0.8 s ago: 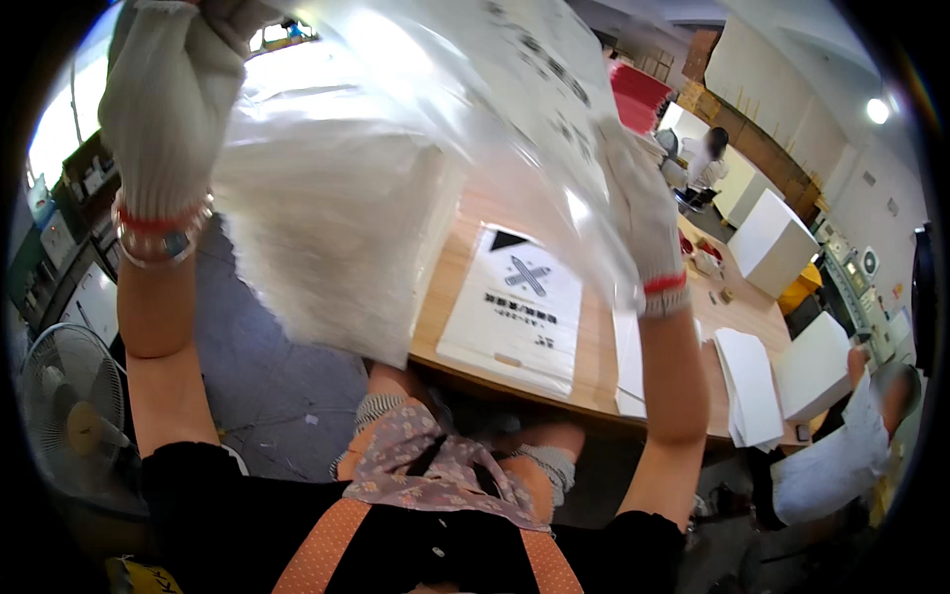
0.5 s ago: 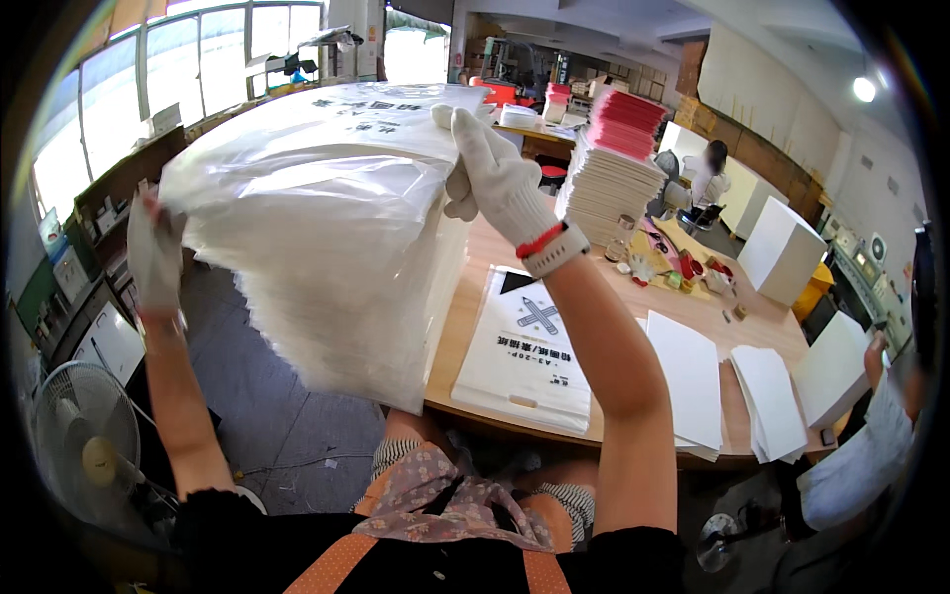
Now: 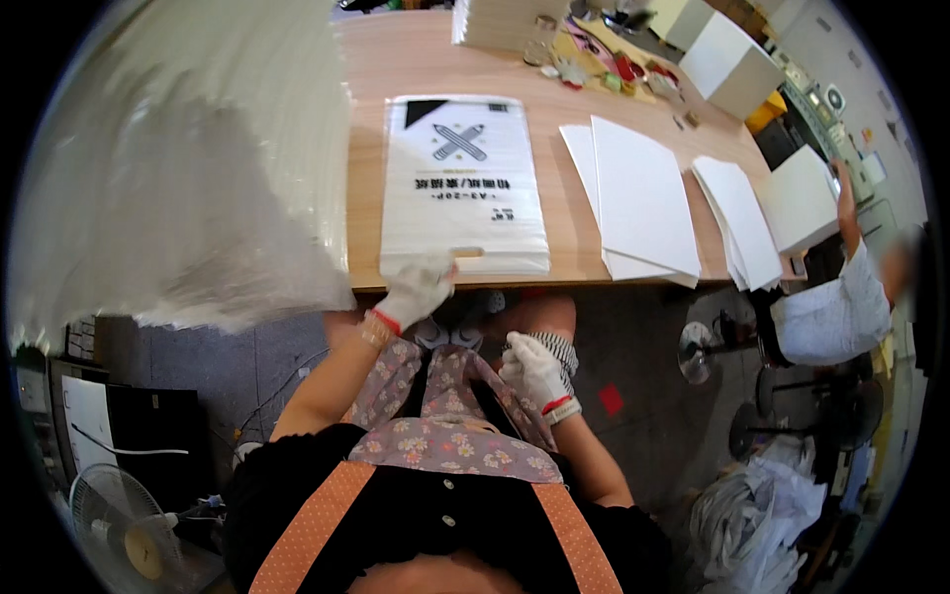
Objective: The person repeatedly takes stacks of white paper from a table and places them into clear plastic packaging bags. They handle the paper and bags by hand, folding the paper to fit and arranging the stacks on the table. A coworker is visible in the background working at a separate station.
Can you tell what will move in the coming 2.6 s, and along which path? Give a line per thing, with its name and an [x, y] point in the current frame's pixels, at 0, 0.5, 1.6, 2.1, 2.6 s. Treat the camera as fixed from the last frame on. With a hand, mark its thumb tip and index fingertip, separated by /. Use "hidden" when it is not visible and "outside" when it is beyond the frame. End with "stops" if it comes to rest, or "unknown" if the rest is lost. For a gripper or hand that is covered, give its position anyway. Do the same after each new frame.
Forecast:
clear printed plastic bag: [462, 186] [483, 169] [478, 172] [464, 181] [464, 181]
thin stack of white paper: [644, 196] [644, 196] [642, 195] [624, 208] [578, 266]
left hand: [452, 275]/[449, 271] [456, 229]/[452, 233] [461, 175]/[457, 142] [568, 269]/[572, 269] [548, 354]/[548, 317]
right hand: [520, 337]/[508, 334] [481, 296]/[471, 293] [576, 249]/[583, 227] [600, 254]/[604, 253] [577, 311]/[568, 300]

